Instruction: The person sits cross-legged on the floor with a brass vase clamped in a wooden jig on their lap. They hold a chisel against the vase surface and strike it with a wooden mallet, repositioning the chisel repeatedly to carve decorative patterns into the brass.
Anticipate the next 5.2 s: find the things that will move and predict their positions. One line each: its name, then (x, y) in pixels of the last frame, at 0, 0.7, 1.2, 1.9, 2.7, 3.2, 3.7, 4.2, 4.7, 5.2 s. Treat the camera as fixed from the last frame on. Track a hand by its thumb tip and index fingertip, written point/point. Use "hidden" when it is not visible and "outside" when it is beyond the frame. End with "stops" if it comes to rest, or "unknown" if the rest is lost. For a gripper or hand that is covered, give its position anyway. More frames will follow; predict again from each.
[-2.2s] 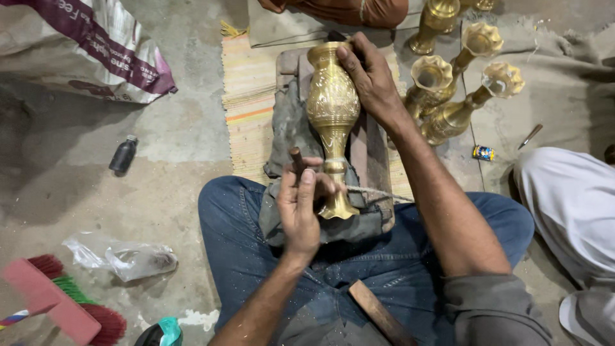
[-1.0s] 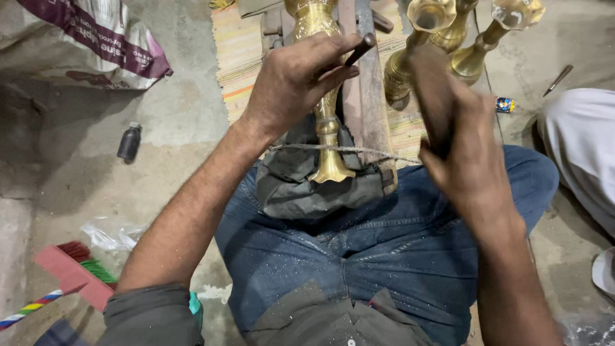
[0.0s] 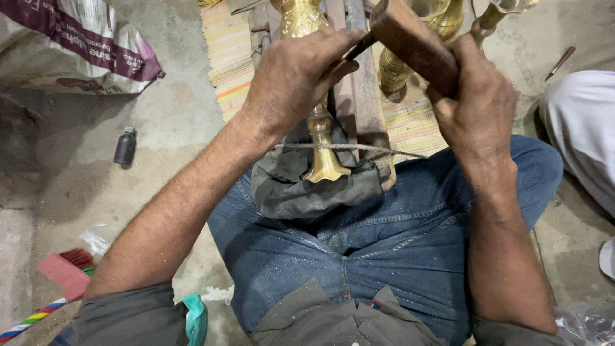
dark metal chisel: (356, 51) (357, 49) (357, 51) (352, 50) (347, 52) (343, 59) (346, 51) (344, 50) (339, 58) (338, 54)
wooden block mallet: (421, 50) (423, 49) (439, 43) (454, 42) (447, 26) (398, 40) (409, 28) (427, 11) (383, 32) (402, 7)
left hand: (356, 68)/(360, 35) (354, 69)/(357, 34) (353, 69)/(356, 36) (350, 69)/(355, 34) (349, 69)/(350, 38) (348, 71)/(349, 39) (346, 70)/(346, 37) (344, 72)/(347, 39) (344, 73)/(339, 44) (341, 77)/(340, 44)
right hand: (432, 77)/(446, 63) (435, 90)/(449, 68) (455, 64)/(462, 45) (442, 66)/(464, 44) (440, 61)/(458, 43) (444, 62)/(457, 46) (468, 52)/(481, 41) (464, 44)/(480, 25) (460, 40)/(472, 26) (469, 38)/(485, 23)

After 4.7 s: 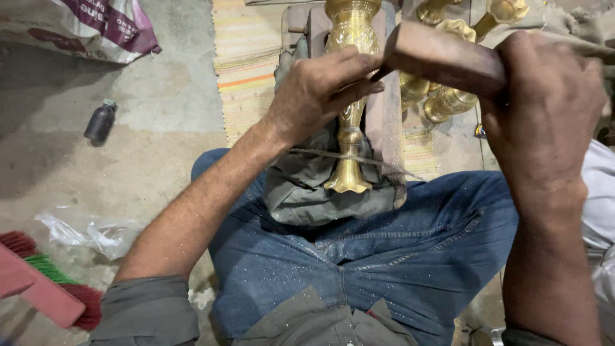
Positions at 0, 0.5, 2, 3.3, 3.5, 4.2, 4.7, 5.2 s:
dark metal chisel: (379, 75) (378, 71) (367, 71) (355, 74) (350, 74) hidden hidden hidden
wooden block mallet: (454, 62) (472, 44) (459, 38) (460, 19) (441, 24) (394, 53) (389, 66) (378, 67)
left hand: (379, 90)/(381, 62) (375, 93)/(382, 62) (365, 95)/(371, 65) (357, 95)/(357, 68) (355, 94)/(356, 70) (338, 96)/(340, 83) (337, 102)/(333, 84) (327, 116)/(319, 103)
right hand: (490, 82)/(510, 73) (497, 81)/(517, 72) (479, 62)/(500, 50) (487, 47)/(492, 31) (469, 51)/(477, 20) (463, 45)/(445, 27) (448, 63)/(441, 42) (426, 56)/(427, 34)

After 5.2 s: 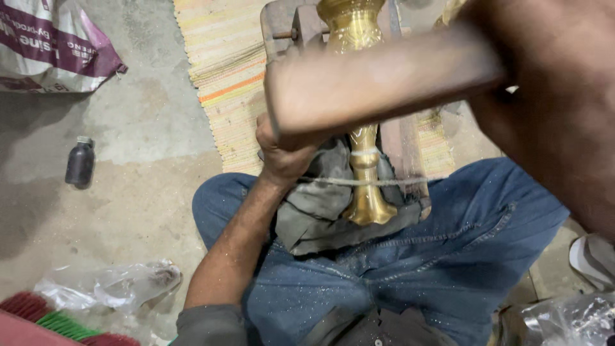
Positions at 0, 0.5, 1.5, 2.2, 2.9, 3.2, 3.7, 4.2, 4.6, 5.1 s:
dark metal chisel: hidden (237, 93) (387, 93) (380, 91) stops
wooden block mallet: (394, 82) (458, 66) (448, 53) (463, 48) (433, 66) (451, 52) (438, 71) (444, 61) (434, 66) (445, 64)
left hand: (329, 126)/(320, 114) (255, 94)/(247, 75) (384, 113)/(388, 79) (378, 113)/(380, 80) (378, 113)/(380, 82) (373, 111)/(375, 83) (372, 114)/(373, 82) (377, 116)/(381, 79) stops
right hand: (454, 62)/(457, 39) (450, 99)/(478, 76) (437, 92)/(454, 75) (453, 94)/(460, 62) (454, 84)/(471, 64) (454, 87)/(475, 68) (459, 96)/(474, 70) (464, 90)/(477, 66) (459, 92)/(472, 62) (475, 83)/(484, 63)

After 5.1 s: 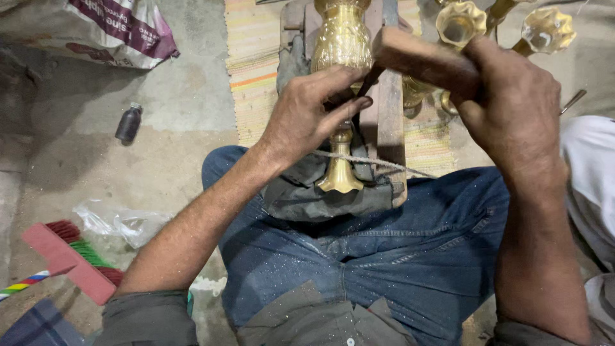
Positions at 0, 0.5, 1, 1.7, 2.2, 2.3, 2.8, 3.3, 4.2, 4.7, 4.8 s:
engraved brass vase: (341, 61) (341, 61) (341, 61) (341, 61) (341, 61) (341, 61) (341, 61) (341, 61) (341, 61) (340, 86) (336, 84)
dark metal chisel: (366, 84) (368, 83) (369, 80) (365, 86) (365, 84) (363, 84) (364, 88) (362, 86) (356, 94) (246, 63) (250, 64)
wooden block mallet: (432, 63) (462, 38) (468, 31) (430, 50) (436, 34) (449, 30) (428, 50) (435, 43) (456, 14) (353, 13) (365, 7)
left hand: (364, 106)/(367, 73) (370, 105)/(371, 70) (368, 105)/(370, 71) (367, 107)/(370, 77) (364, 109)/(369, 79) (364, 109)/(368, 75) (367, 109)/(368, 79) (364, 112)/(366, 81) (358, 116)/(358, 89) (251, 50)/(245, 39) (257, 50)/(251, 38)
right hand: (460, 83)/(467, 65) (451, 76)/(471, 47) (457, 71)/(473, 61) (460, 60)/(481, 39) (450, 57)/(460, 28) (458, 65)/(468, 42) (457, 57)/(469, 41) (466, 45)/(479, 21) (463, 55)/(466, 21) (361, 77)/outside (372, 76)/outside

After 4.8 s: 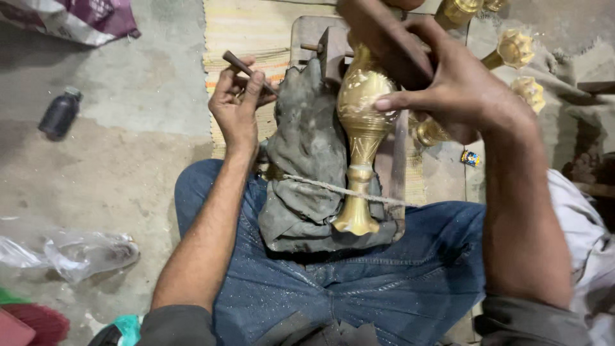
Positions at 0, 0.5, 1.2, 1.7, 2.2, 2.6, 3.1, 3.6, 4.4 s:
engraved brass vase: (365, 123) (369, 105) stops
dark metal chisel: (250, 73) (335, 105) (380, 117) (377, 117) (374, 117) (370, 117) stops
wooden block mallet: (389, 43) (427, 80) (431, 107) (432, 111) (445, 102) (440, 107) (462, 93) (443, 89) (443, 93)
left hand: (262, 61)/(253, 44) (353, 124)/(351, 97) (376, 141)/(385, 107) (374, 141)/(379, 109) (369, 141)/(377, 110) (363, 139)/(372, 106) (356, 138)/(367, 106) (363, 141)/(369, 109) (368, 147)/(374, 118)
right hand: (383, 111)/(401, 26) (400, 111)/(421, 82) (429, 133)/(447, 116) (440, 141)/(456, 119) (458, 127)/(476, 107) (461, 124)/(480, 110) (453, 117)/(481, 106) (464, 121)/(480, 111) (468, 107)/(488, 103)

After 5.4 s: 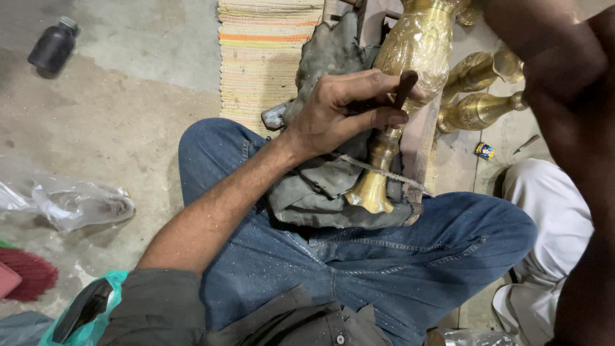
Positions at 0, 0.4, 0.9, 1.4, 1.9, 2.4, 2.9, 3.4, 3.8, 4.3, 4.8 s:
engraved brass vase: (406, 75) (406, 75) (406, 75) (398, 97) (399, 123) stops
dark metal chisel: (402, 94) (403, 95) (333, 63) (361, 60) (452, 73) (451, 84) (448, 80) (452, 82) (443, 85) stops
wooden block mallet: (533, 29) (524, 40) (498, 26) (441, 33) (474, 84) (505, 107) (476, 105) (507, 107) (477, 103) (525, 107) (542, 111)
left hand: (395, 122)/(411, 85) (396, 122)/(407, 86) (352, 74)/(358, 52) (366, 90)/(369, 50) (442, 97)/(462, 68) (437, 101)/(461, 70) (436, 99)/(459, 66) (437, 101)/(460, 67) (435, 100)/(459, 68) (430, 100)/(456, 68) (428, 100)/(454, 68)
right hand: (505, 79)/(508, 58) (501, 89)/(526, 59) (460, 81)/(516, 4) (406, 69)/outside (455, 121)/(486, 96) (485, 122)/(505, 124) (482, 128)/(500, 125) (493, 124)/(523, 119) (492, 127)/(504, 124) (511, 128)/(539, 125) (515, 128)/(546, 121)

